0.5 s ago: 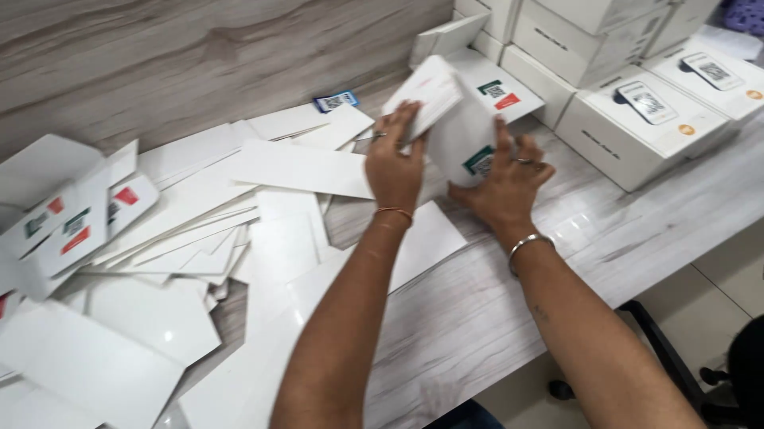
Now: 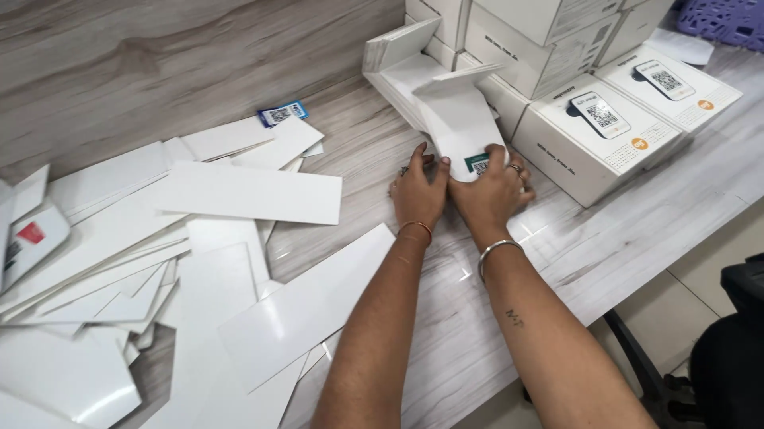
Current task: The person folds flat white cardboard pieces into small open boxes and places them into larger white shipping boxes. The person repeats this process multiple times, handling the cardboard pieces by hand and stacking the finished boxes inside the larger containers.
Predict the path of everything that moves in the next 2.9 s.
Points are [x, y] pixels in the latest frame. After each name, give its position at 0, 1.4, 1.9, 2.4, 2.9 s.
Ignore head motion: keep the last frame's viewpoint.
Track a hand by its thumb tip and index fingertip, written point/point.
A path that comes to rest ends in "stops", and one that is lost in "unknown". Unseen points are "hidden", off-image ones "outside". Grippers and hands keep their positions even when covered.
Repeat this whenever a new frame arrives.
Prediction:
folded white cardboard piece with QR label: [461, 122] [426, 79] [422, 77] [420, 83] [417, 94]
left hand: [446, 163]/[422, 145] [431, 112]/[398, 91] [423, 112]/[398, 95] [412, 189]/[410, 161] [200, 254]/[192, 214]
right hand: [444, 165]/[490, 149] [458, 139]/[504, 114] [426, 134]/[477, 103] [427, 146]/[477, 102] [395, 179]/[450, 141]

